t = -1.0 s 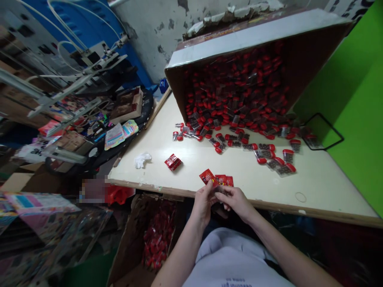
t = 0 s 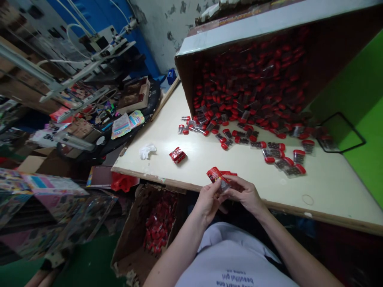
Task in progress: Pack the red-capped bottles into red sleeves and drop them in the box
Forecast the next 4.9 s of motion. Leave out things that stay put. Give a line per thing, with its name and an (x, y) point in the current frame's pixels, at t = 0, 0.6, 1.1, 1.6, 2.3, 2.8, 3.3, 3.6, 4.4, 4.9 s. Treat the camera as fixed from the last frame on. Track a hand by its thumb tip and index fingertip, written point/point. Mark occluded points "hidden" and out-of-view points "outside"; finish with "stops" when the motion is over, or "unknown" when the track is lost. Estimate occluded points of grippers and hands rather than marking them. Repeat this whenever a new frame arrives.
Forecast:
red sleeve with bottle inside: (217, 178) (216, 178) (185, 185) hidden hidden hidden hidden hidden hidden hidden
red-capped bottle: (259, 145) (259, 145) (259, 145) (252, 149) (244, 164) (231, 175) (227, 177) (208, 179) (214, 180) (215, 180)
red printed sleeve: hidden hidden (225, 180) (225, 180) (225, 180) (222, 180) (202, 168) (195, 165) (201, 167) (206, 165)
left hand: (220, 179)/(227, 183) (221, 181)/(227, 184) (189, 189)/(192, 192) unknown
right hand: (225, 191)/(223, 178) (224, 188)/(223, 178) (251, 171)/(248, 166) (255, 149)/(251, 147) (244, 168)/(250, 163) (231, 180)/(233, 179) (228, 185)/(230, 179) (212, 187)/(213, 180) (214, 186)/(215, 179) (218, 184)/(214, 179)

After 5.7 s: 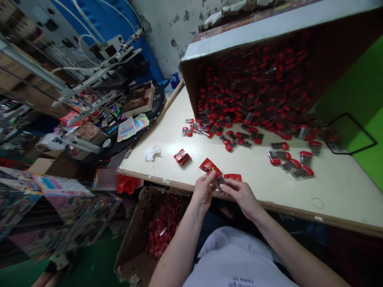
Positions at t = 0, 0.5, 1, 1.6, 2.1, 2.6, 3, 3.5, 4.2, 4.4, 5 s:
red printed sleeve: (209, 167) (210, 164) (211, 167) (213, 169) (210, 171) (211, 172) (212, 174) (211, 174) (207, 174) (206, 175) (210, 177)
right hand: (222, 185)/(217, 181) (222, 183)/(217, 179) (222, 185)/(220, 178) (223, 186)/(226, 183) (219, 188)/(226, 183) (220, 186)/(226, 183) (223, 196)/(222, 179) (226, 195)/(223, 180) (222, 189)/(223, 185) (221, 188)/(222, 186) (222, 193)/(224, 181)

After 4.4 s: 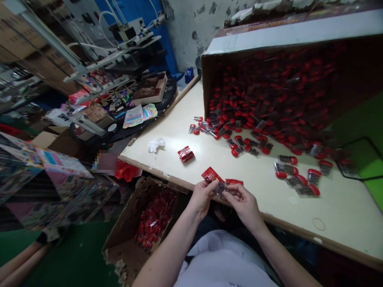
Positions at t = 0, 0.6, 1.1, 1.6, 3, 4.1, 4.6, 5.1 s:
red-capped bottle: (233, 150) (233, 150) (233, 150) (234, 148) (247, 182) (248, 184) (246, 183) (235, 184)
red printed sleeve: hidden hidden hidden (233, 188) (232, 187) (231, 183) (218, 175) (218, 176)
right hand: (224, 193)/(226, 190) (224, 198)/(228, 185) (224, 195)/(228, 183) (236, 150)/(239, 148) (249, 182)/(251, 183) (251, 183)/(253, 185) (252, 184)/(254, 184) (241, 186)/(244, 184)

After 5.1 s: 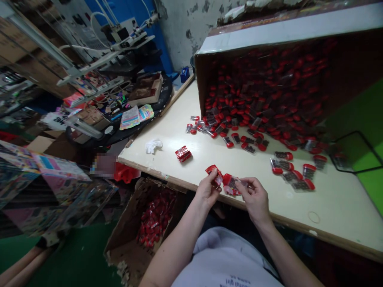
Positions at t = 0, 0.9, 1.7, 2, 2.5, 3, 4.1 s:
left hand: (217, 168)/(218, 172) (216, 173)/(218, 177) (219, 176)/(221, 177) (218, 176)/(220, 177) (218, 177)/(220, 177) (222, 178)/(222, 178) (226, 182)/(227, 182)
right hand: (236, 183)/(240, 182) (237, 185)/(240, 184) (236, 185)/(238, 184) (235, 186)/(236, 184) (237, 185)/(237, 184) (234, 186)/(234, 185) (230, 191)/(230, 189)

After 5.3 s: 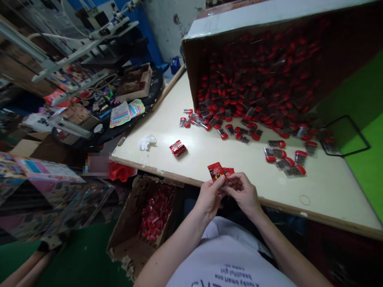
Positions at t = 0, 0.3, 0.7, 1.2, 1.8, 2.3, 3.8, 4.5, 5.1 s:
red-capped bottle: (220, 182) (219, 182) (158, 188) hidden hidden hidden hidden hidden hidden
red printed sleeve: (216, 171) (215, 172) (158, 184) hidden hidden hidden hidden hidden hidden
red-capped bottle: (276, 153) (276, 153) (276, 153) (272, 150) (262, 162) (233, 173) (239, 173) (229, 179) (226, 178)
red printed sleeve: hidden hidden (226, 175) (226, 175) (226, 175) (219, 176) (212, 165) (213, 166) (210, 170)
left hand: (224, 176)/(229, 178) (224, 176)/(229, 178) (167, 188)/(164, 190) (222, 171)/(217, 172) (223, 174)/(225, 177) (217, 176)/(218, 172) (216, 166)/(217, 166) (220, 168)/(221, 169) (218, 172)/(219, 172)
right hand: (223, 186)/(229, 179) (222, 185)/(228, 179) (269, 166)/(269, 166) (266, 151)/(270, 145) (276, 164)/(275, 159) (238, 174)/(241, 171) (246, 178)/(247, 171) (239, 183)/(239, 175) (236, 182)/(235, 176)

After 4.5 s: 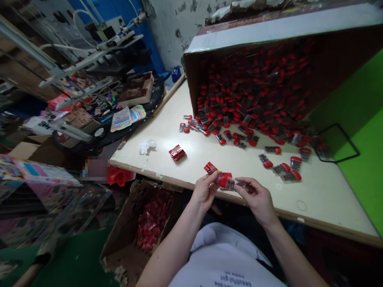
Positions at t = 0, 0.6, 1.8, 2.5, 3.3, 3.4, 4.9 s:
red-capped bottle: (227, 183) (224, 182) (219, 184) (215, 184) (217, 185) (218, 186) hidden
red printed sleeve: (212, 170) (209, 174) (211, 172) (207, 173) (211, 178) (212, 178) hidden
red-capped bottle: (266, 161) (266, 161) (266, 161) (266, 161) (266, 161) (266, 161) (244, 178)
left hand: (218, 172)/(219, 173) (216, 176)/(217, 176) (219, 181)/(220, 179) (217, 178)/(219, 179) (220, 183)/(226, 185) (221, 184)/(227, 185) (224, 182)/(219, 182)
right hand: (236, 187)/(236, 180) (233, 186)/(233, 180) (227, 189)/(228, 186) (221, 188)/(223, 183) (224, 192)/(227, 182) (223, 191)/(227, 181) (251, 183)/(244, 176)

